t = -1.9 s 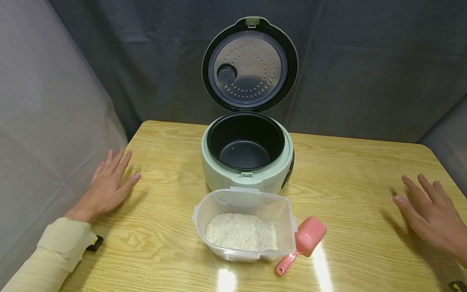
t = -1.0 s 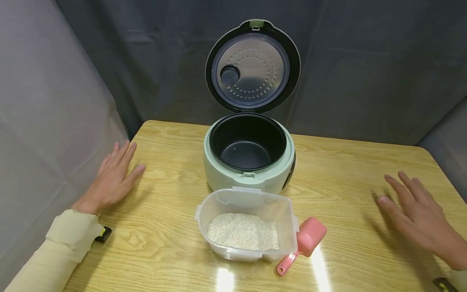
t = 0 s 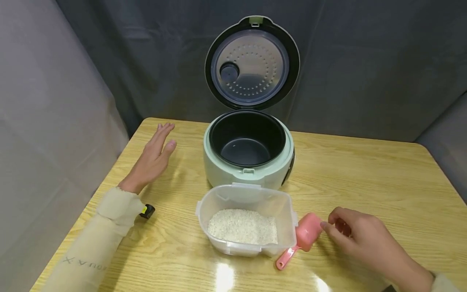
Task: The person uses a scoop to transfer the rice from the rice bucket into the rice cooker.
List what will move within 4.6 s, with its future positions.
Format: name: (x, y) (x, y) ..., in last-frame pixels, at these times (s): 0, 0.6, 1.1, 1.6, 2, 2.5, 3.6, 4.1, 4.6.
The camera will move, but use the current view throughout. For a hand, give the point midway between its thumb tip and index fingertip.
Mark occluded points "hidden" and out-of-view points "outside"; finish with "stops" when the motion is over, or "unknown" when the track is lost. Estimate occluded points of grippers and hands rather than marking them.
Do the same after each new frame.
pink plastic rice scoop: (305, 236) (305, 236) (307, 232) (310, 227) (322, 227) (317, 226) (333, 206) (329, 198) (326, 184)
left hand: (184, 133) (207, 125) (213, 128) (212, 134) stops
right hand: (330, 224) (298, 251) (294, 253) (297, 251) (308, 251) (314, 248) (349, 223) (348, 205) (350, 192)

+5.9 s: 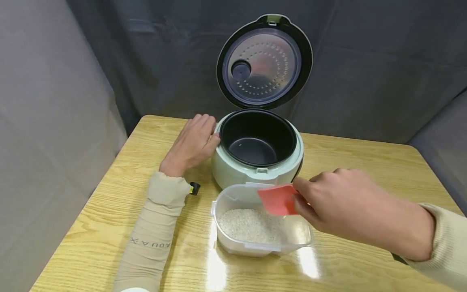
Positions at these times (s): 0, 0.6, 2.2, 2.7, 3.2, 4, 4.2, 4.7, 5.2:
pink plastic rice scoop: (285, 200) (274, 212) (258, 226) (254, 226) (252, 224) (245, 220) (243, 218) (244, 215) (247, 212)
right hand: (310, 198) (301, 210) (271, 227) (266, 230) (265, 228) (262, 222) (262, 219) (268, 216) (273, 214)

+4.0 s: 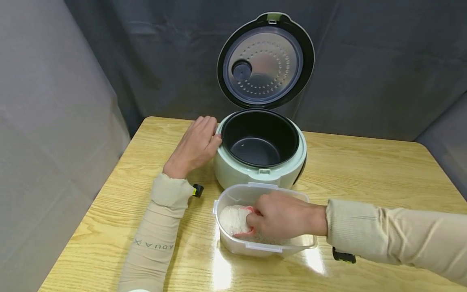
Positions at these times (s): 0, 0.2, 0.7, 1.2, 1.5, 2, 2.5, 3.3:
pink plastic rice scoop: (247, 221) (245, 219) (245, 216) (249, 213) (252, 211) (264, 207) (272, 202) hidden
right hand: (264, 223) (264, 220) (270, 217) (275, 215) (276, 214) (285, 209) (296, 205) unknown

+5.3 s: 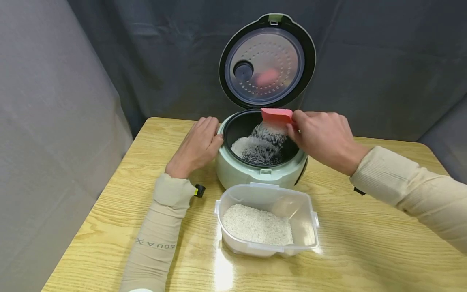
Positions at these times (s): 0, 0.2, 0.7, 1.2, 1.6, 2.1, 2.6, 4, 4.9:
pink plastic rice scoop: (281, 119) (283, 120) (287, 122) (287, 134) (284, 146) (290, 166) (286, 192) (270, 221) (264, 224)
right hand: (300, 129) (302, 128) (310, 131) (312, 144) (313, 154) (322, 175) (318, 196) (287, 217) (278, 222)

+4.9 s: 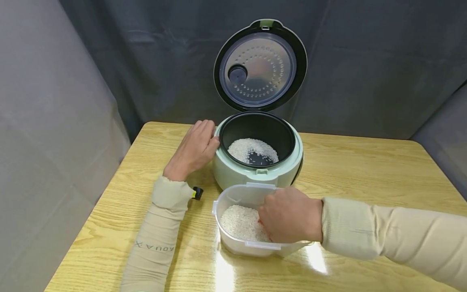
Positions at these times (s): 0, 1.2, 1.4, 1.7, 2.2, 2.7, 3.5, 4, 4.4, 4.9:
pink plastic rice scoop: (261, 223) (261, 228) (261, 228) (260, 228) (258, 227) (256, 226) (248, 223) (243, 219) (243, 217) (246, 216)
right hand: (275, 221) (276, 226) (276, 227) (275, 227) (273, 225) (274, 227) (265, 223) (264, 219) (264, 215) (272, 213)

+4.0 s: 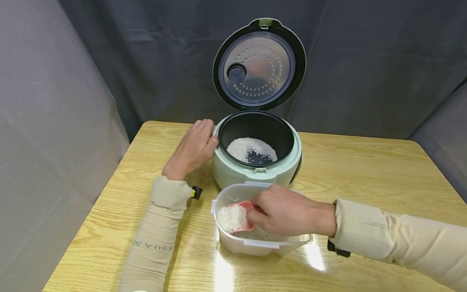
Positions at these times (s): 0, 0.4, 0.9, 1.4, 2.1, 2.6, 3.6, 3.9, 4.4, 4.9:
pink plastic rice scoop: (242, 217) (242, 216) (245, 215) (249, 210) (264, 195) (272, 170) (275, 136) (274, 134) (275, 132) (275, 131)
right hand: (263, 218) (263, 214) (270, 212) (269, 210) (288, 197) (298, 175) (296, 143) (294, 142) (294, 139) (294, 138)

